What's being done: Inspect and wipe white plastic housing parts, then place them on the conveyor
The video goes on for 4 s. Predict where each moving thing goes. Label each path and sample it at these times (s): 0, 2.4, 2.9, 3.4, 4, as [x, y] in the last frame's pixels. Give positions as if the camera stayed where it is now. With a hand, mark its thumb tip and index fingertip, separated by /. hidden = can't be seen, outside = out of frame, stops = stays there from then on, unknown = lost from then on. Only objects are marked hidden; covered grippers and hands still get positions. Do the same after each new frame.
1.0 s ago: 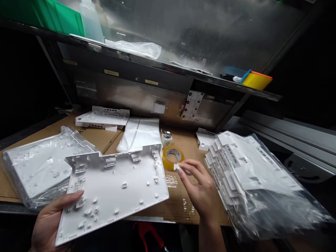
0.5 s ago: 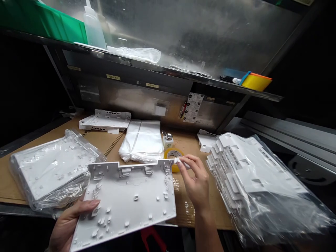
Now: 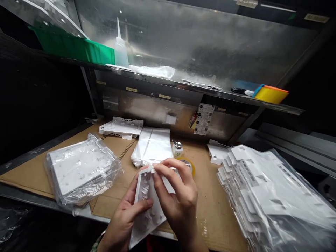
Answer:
white plastic housing: [149, 204] outside [106, 250] [173, 220] [201, 213]
red air blow gun: hidden hidden [149, 242] [152, 242] [155, 243]
left hand: [154, 192]/[143, 168] outside unknown

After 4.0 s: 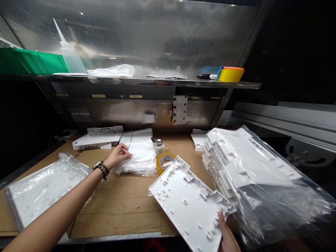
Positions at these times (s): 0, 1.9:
left hand: [133, 152]/[130, 151] [141, 151]/[142, 148]

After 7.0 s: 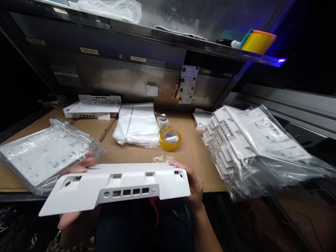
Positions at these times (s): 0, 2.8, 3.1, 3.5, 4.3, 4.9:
white plastic housing: [117, 185] [103, 176] [110, 176] [108, 174] [127, 171] [128, 170]
small white wipe: hidden [149, 167] [140, 170] [114, 186] [147, 191] [72, 221]
left hand: [60, 228]/[82, 173] [66, 192]/[62, 171] [70, 195]/[69, 173] [75, 194]/[61, 195] [91, 178]/[100, 163] unknown
right hand: [176, 176]/[176, 165] [149, 171]/[148, 167] [140, 172]/[139, 168] [120, 189]/[116, 186] [145, 195]/[142, 190] [88, 214]/[75, 211]

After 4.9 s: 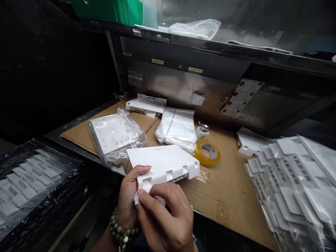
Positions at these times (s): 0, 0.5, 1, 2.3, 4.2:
small white wipe: [138, 197] [176, 216] [220, 179] [235, 188] [146, 197]
right hand: [146, 197]/[141, 190] [177, 222]/[171, 212] [225, 177]/[214, 173] [236, 189]/[227, 180] [156, 196]/[151, 192]

